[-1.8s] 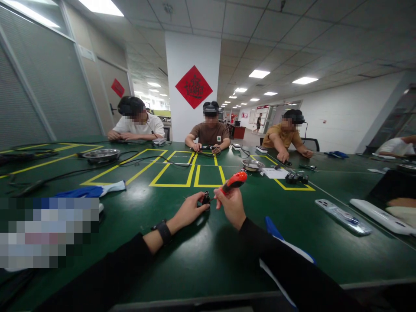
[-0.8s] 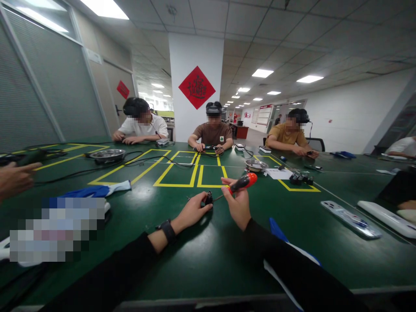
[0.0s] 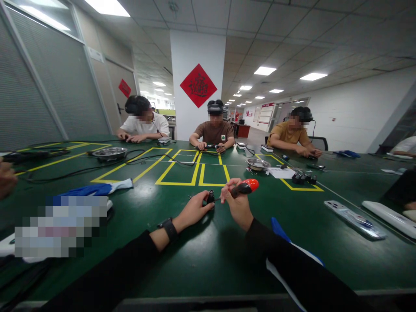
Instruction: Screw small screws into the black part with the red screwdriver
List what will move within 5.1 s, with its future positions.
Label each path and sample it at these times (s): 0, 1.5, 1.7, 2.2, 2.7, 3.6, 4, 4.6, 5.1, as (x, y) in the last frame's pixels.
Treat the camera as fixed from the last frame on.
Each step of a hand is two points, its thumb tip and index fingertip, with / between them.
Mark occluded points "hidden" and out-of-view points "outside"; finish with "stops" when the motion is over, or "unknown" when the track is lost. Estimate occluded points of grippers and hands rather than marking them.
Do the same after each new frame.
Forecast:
red and black screwdriver: (237, 190) (235, 183) (236, 185) (240, 186) (242, 191) (237, 189) (232, 184) (237, 184) (234, 181)
right hand: (224, 189)/(228, 185) (225, 188)/(228, 182) (223, 188)/(229, 185) (226, 186)/(225, 190) (225, 189)/(224, 195) (223, 191)/(226, 182) (222, 193)/(221, 185) (225, 190)/(225, 186) (227, 188)/(227, 178)

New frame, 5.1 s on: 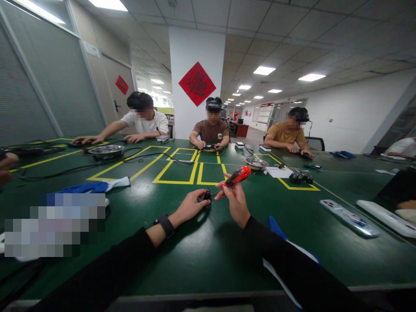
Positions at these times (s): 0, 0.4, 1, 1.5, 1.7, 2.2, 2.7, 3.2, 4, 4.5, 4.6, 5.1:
red and black screwdriver: (233, 180) (235, 182) (245, 179) (240, 185) (236, 187) (229, 188) (226, 189) (226, 190) (232, 187) (233, 187) (225, 198) (214, 211)
left hand: (210, 202)/(210, 198) (210, 202)/(210, 200) (211, 203)/(209, 187) (210, 203)/(212, 188) (211, 204)/(209, 184) (210, 202)/(209, 186) (194, 191)/(191, 189) (195, 194)/(191, 188) (200, 193)/(199, 189) (200, 189)/(198, 192) (197, 185)/(198, 189) (201, 189)/(202, 197)
right hand: (226, 187)/(226, 177) (225, 186)/(227, 179) (239, 179)/(238, 177) (233, 183)/(234, 181) (228, 185)/(233, 181) (228, 184)/(231, 182) (229, 185)/(227, 185) (229, 185)/(227, 187) (237, 183)/(236, 185) (229, 190)/(228, 184) (227, 199)/(220, 195) (220, 196)/(216, 195)

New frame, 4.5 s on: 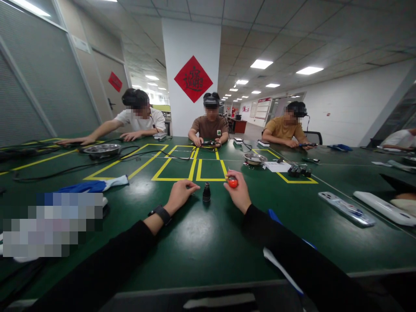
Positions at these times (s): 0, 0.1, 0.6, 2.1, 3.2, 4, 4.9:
red and black screwdriver: (231, 181) (224, 192) (213, 206) (213, 206) (213, 206) (216, 204) (233, 175)
left hand: (199, 186)/(197, 189) (196, 181)/(196, 186) (200, 185)/(201, 192) (208, 199)/(209, 188) stops
right hand: (228, 185)/(227, 179) (226, 194)/(219, 190) (219, 191)/(215, 191) (213, 197)/(212, 197) (212, 197)/(212, 198) (220, 194)/(213, 193) (226, 183)/(224, 178)

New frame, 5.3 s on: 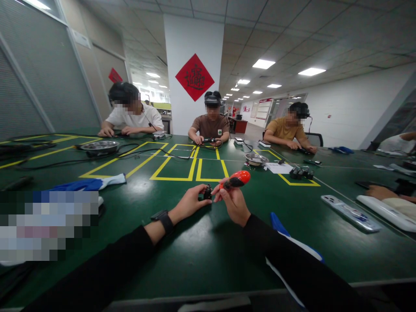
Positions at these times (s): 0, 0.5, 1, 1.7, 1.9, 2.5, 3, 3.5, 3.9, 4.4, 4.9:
right hand: (222, 190)/(220, 185) (222, 190)/(219, 184) (223, 186)/(221, 176) (222, 186)/(222, 175) (219, 189)/(224, 184) (222, 186)/(227, 182) (222, 188)/(225, 185) (221, 188)/(222, 184) (224, 187)/(223, 176) (219, 193)/(218, 189) (220, 192)/(218, 188)

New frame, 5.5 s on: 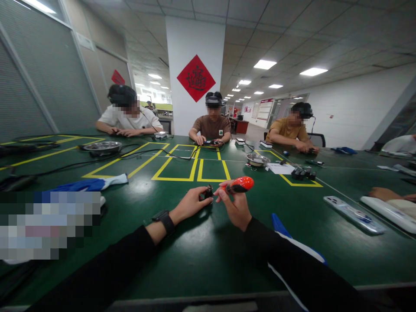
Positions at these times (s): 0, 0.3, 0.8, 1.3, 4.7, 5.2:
red and black screwdriver: (235, 186) (236, 186) (238, 185) (238, 185) (243, 180) (243, 179)
right hand: (222, 192)/(220, 189) (223, 190)/(222, 186) (224, 190)/(223, 186) (224, 190)/(223, 186) (235, 180)/(234, 182) (236, 179)/(234, 180)

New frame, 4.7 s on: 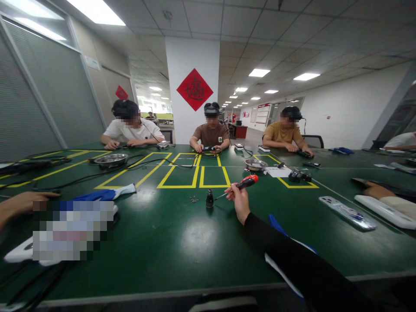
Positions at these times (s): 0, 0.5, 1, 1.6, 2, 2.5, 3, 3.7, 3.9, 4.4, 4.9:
red and black screwdriver: (240, 185) (240, 184) (246, 184) (240, 184) (240, 187) (235, 191) (237, 189) (231, 182) (232, 184) (236, 185) (231, 188)
right hand: (233, 185)/(232, 187) (233, 184)/(232, 185) (238, 183)/(239, 182) (233, 184)/(234, 182) (230, 188)/(229, 184) (224, 193)/(224, 191) (226, 191)/(225, 189) (225, 190)/(224, 183) (223, 190)/(224, 186) (225, 188)/(228, 186) (222, 194)/(221, 188)

